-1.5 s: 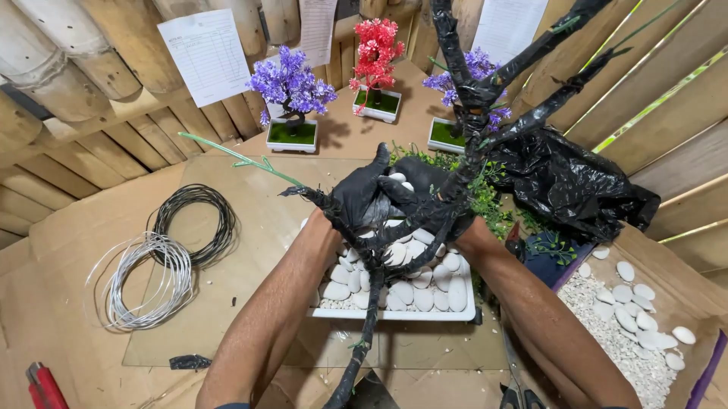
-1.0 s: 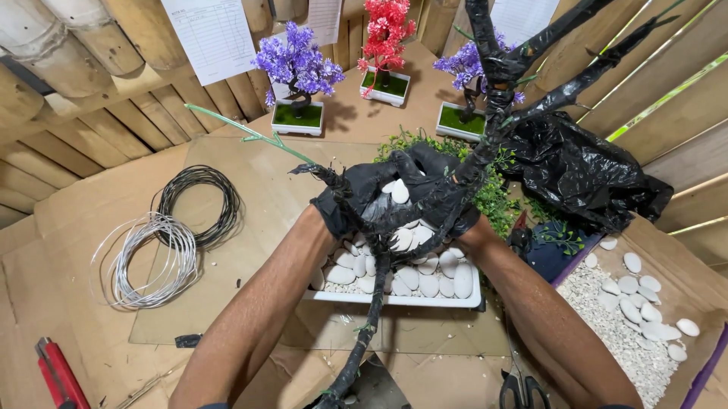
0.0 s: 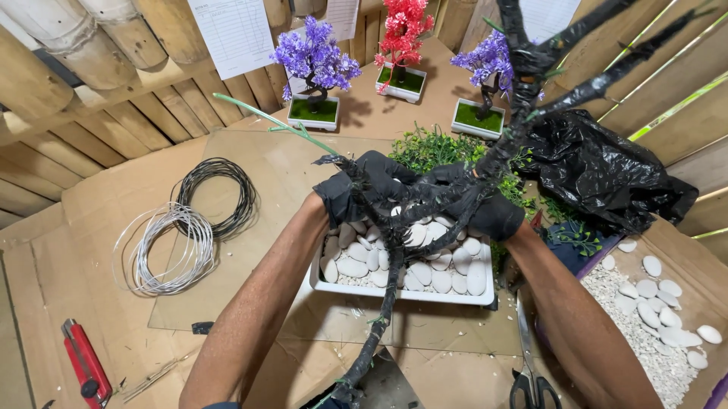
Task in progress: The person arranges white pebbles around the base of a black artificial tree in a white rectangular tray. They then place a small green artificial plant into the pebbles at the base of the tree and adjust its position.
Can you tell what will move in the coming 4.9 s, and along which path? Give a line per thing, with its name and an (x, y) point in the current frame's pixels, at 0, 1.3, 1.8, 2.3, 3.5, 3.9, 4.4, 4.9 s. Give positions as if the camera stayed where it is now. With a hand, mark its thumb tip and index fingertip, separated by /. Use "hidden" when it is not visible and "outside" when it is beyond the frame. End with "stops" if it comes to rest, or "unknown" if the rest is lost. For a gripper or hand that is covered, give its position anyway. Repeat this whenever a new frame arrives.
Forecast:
left hand: (411, 154)/(433, 145) (401, 199)/(399, 181) (342, 211)/(355, 201) (340, 211)/(356, 184) (352, 279)/(355, 252) (356, 280)/(355, 252) (357, 281)/(356, 263) (363, 281)/(361, 259)
right hand: (432, 206)/(423, 186) (425, 222)/(406, 209) (412, 211)/(401, 202) (424, 197)/(418, 181) (444, 281)/(451, 265) (424, 279)/(428, 268) (420, 287)/(420, 270) (421, 280)/(425, 269)

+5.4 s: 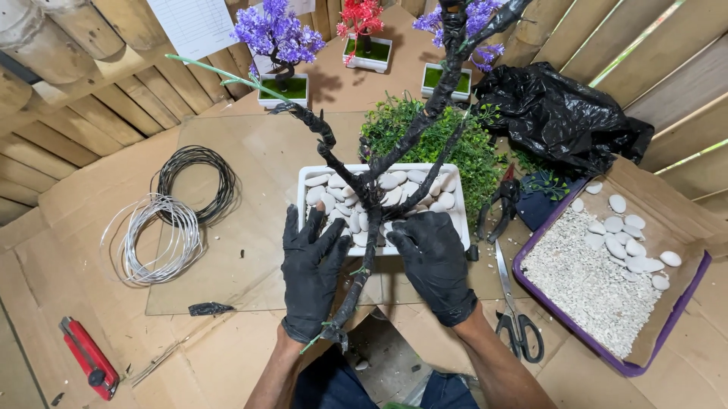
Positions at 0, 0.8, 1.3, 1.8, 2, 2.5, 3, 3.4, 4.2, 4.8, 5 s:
left hand: (346, 239)/(339, 218) (349, 225)/(351, 195) (348, 222)/(349, 193) (349, 224)/(349, 194) (348, 225)/(349, 194) (353, 225)/(354, 197) (347, 222)/(347, 192) (349, 204)/(352, 182) (340, 201)/(343, 192) (328, 197)/(331, 173) (345, 211)/(346, 186)
right hand: (393, 232)/(397, 227) (420, 237)/(421, 206) (459, 142)/(436, 144) (386, 180)/(384, 172) (397, 167)/(396, 149) (432, 160)/(437, 150) (437, 169)/(444, 162) (436, 169)/(436, 168) (438, 161)/(438, 155) (450, 175)/(449, 166) (445, 175)/(447, 165)

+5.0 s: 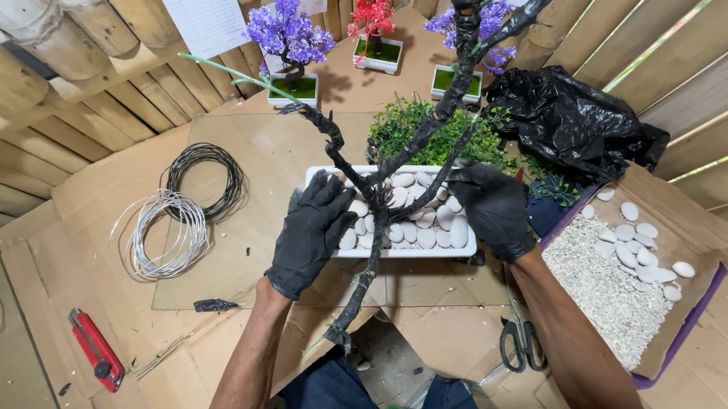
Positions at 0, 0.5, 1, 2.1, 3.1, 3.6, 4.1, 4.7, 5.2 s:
oval white pebble: hidden hidden (648, 235) (630, 244) (430, 223) (413, 223) (414, 229) (403, 221) (400, 219)
right hand: (455, 181)/(457, 172) (475, 197)/(480, 180) (637, 230)/(657, 228) (638, 248)/(626, 231) (439, 228)/(435, 216) (427, 227)/(420, 216) (415, 232)/(421, 218) (414, 222)/(418, 208) (411, 233)/(403, 214)

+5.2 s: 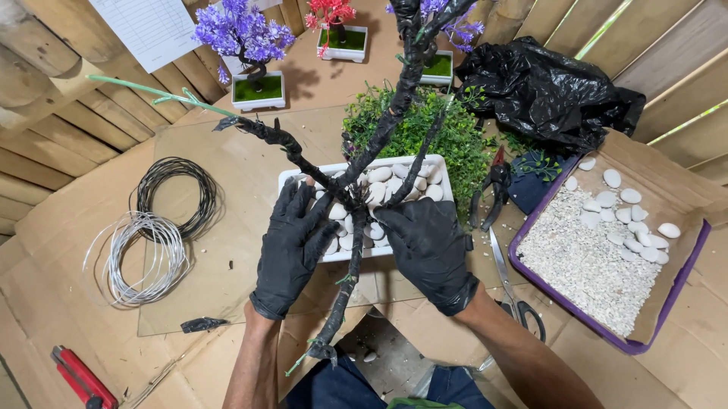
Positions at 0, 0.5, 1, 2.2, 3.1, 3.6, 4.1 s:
left hand: (335, 226)/(332, 195) (329, 225)/(328, 192) (295, 223)/(279, 187) (290, 225)/(278, 192) (292, 225)/(269, 192) (297, 222)/(276, 193) (296, 223)/(278, 195)
right hand: (390, 230)/(379, 211) (425, 227)/(438, 201) (433, 231)/(446, 200) (431, 237)/(446, 208) (436, 238)/(452, 205) stops

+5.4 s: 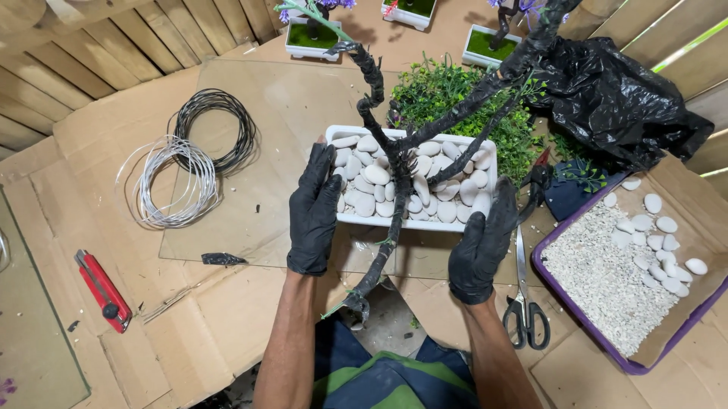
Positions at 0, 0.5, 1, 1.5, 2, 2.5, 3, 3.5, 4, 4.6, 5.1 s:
right hand: (477, 207)/(501, 187) (478, 198)/(502, 178) (476, 207)/(501, 182) (473, 212)/(506, 188) (478, 220)/(507, 191) stops

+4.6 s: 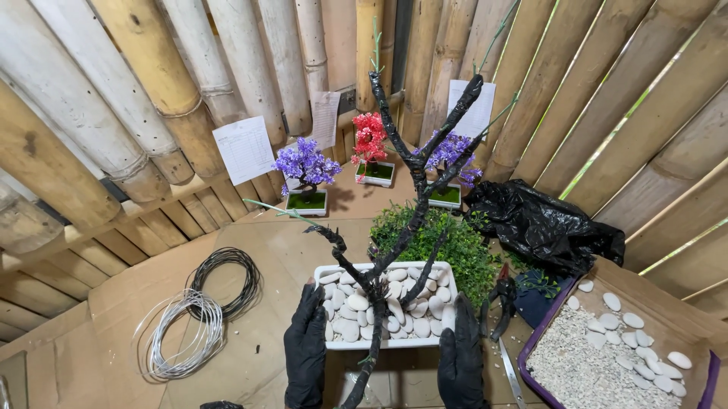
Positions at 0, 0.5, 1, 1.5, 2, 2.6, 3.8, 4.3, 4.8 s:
white rectangular tray with black artificial tree: (386, 304) (386, 304) (386, 304) (386, 304) (386, 304) (385, 306) (380, 315) (379, 316) (381, 321)
left hand: (322, 313)/(315, 289) (323, 314)/(315, 290) (321, 315)/(317, 293) (320, 310)/(314, 289) (322, 311)/(311, 289) (322, 308)/(315, 287) (318, 360)/(317, 355) (367, 360)/(370, 349) (353, 351)/(349, 341)
right hand: (446, 335)/(460, 305) (444, 337)/(458, 308) (445, 338)/(456, 309) (445, 324)/(451, 308) (442, 332)/(454, 304) (447, 340)/(461, 310) (472, 263)/(459, 262) (398, 251)/(379, 254) (380, 270)/(376, 275)

